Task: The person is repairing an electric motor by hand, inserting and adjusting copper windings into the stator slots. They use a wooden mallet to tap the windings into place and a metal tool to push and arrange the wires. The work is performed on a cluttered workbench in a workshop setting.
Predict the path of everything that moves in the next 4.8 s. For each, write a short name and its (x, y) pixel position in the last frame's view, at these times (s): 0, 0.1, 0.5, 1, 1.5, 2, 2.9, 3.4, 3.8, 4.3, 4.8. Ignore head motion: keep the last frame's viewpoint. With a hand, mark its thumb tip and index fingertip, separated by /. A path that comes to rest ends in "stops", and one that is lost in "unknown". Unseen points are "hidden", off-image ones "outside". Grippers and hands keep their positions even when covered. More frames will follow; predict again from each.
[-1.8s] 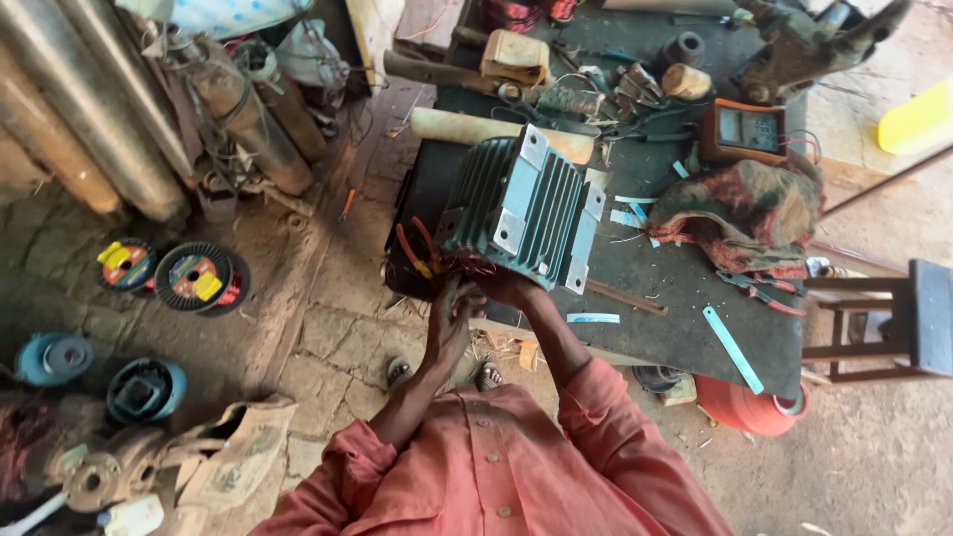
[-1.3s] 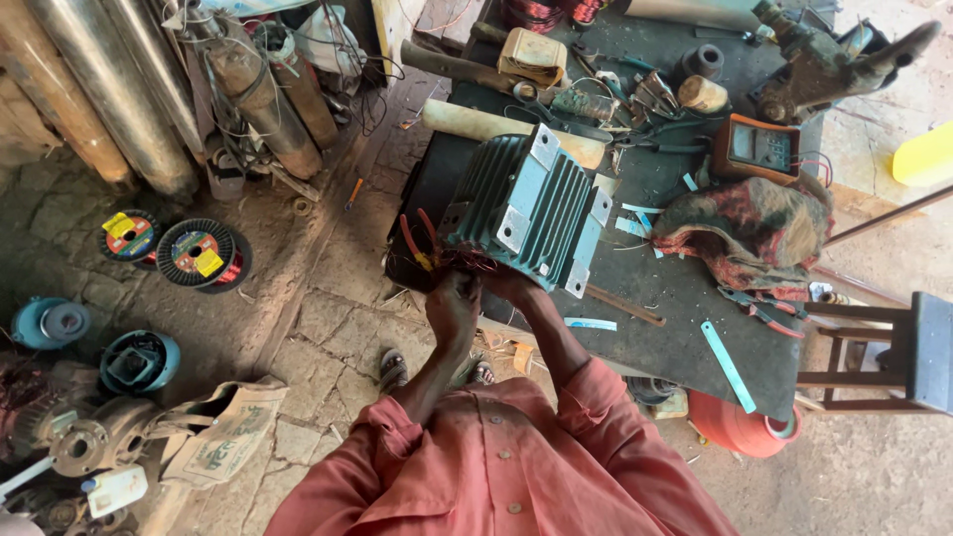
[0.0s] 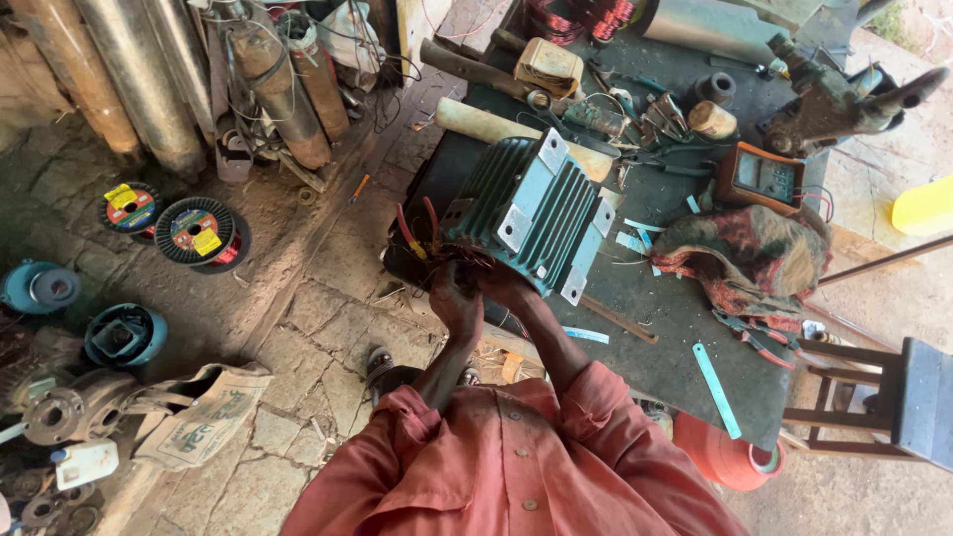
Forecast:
left hand: (479, 270)/(463, 258) (478, 272)/(463, 258) (471, 285)/(461, 268) (464, 288)/(464, 280) (463, 273)/(476, 252) (449, 267)/(478, 250) (455, 276)/(477, 248) (464, 260)/(491, 250) (460, 277)/(489, 266) (455, 285)/(474, 273) (428, 312)/(435, 302)
right hand: (465, 268)/(451, 250) (462, 269)/(450, 251) (478, 276)/(483, 264) (480, 298)/(478, 290) (406, 355)/(400, 354) (489, 335)/(500, 316) (513, 286)/(500, 299) (521, 286)/(504, 301) (501, 302)/(484, 320) (527, 332)/(524, 331) (503, 306)/(503, 306)

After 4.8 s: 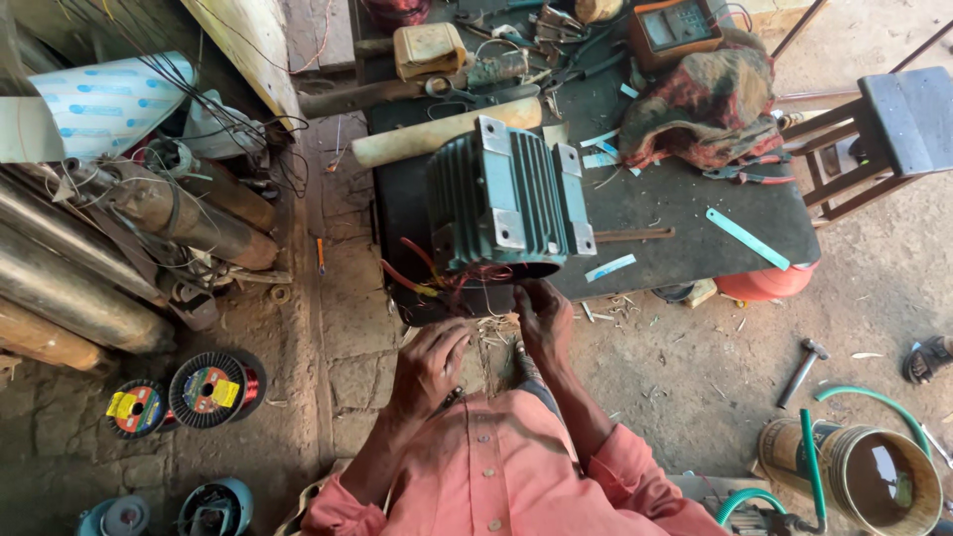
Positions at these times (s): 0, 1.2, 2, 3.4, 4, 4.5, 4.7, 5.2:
pale cylindrical wooden mallet: (447, 131) (459, 130) (473, 81) (589, 28) (634, 303) (589, 344) (600, 343) (529, 351)
long dark stick with wrapped tip: (417, 88) (432, 110) (455, 52) outside (395, 352) (467, 412) (490, 418) (494, 415)
left hand: (463, 340)/(463, 328) (426, 161)/(413, 118) (421, 161)/(415, 79) (555, 13)/outside (369, 391)/(396, 368) (470, 414)/(475, 417) (491, 400)/(493, 409) (484, 382)/(495, 399)
right hand: (520, 289)/(520, 288) (518, 302)/(518, 311) (517, 308)/(517, 310) outside (608, 365)/(616, 317) (575, 381)/(591, 338) (588, 378)/(606, 332) (534, 392)/(548, 348)

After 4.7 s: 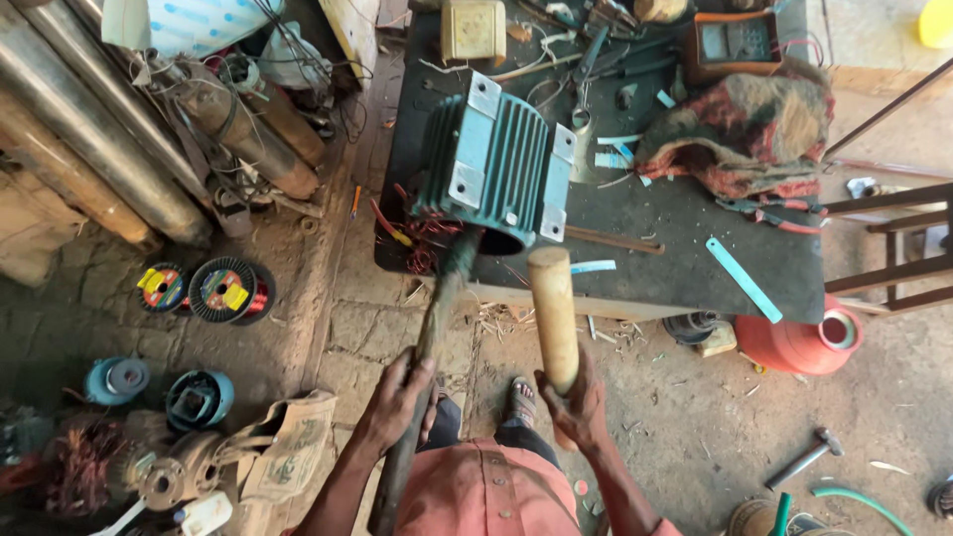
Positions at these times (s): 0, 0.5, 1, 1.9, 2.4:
pale cylindrical wooden mallet: (557, 342) (493, 332) (627, 339) (477, 312) (651, 316)
long dark stick with wrapped tip: (421, 375) (427, 372) (405, 352) (415, 364) (437, 356)
left hand: (431, 360)/(435, 372) (430, 343)/(439, 364) (407, 333)/(418, 334) (422, 347)/(432, 349) (433, 345)/(446, 352)
right hand: (540, 375)/(573, 337) (493, 377)/(519, 339) (539, 353)/(581, 341) (490, 363)/(499, 332) (557, 334)/(589, 313)

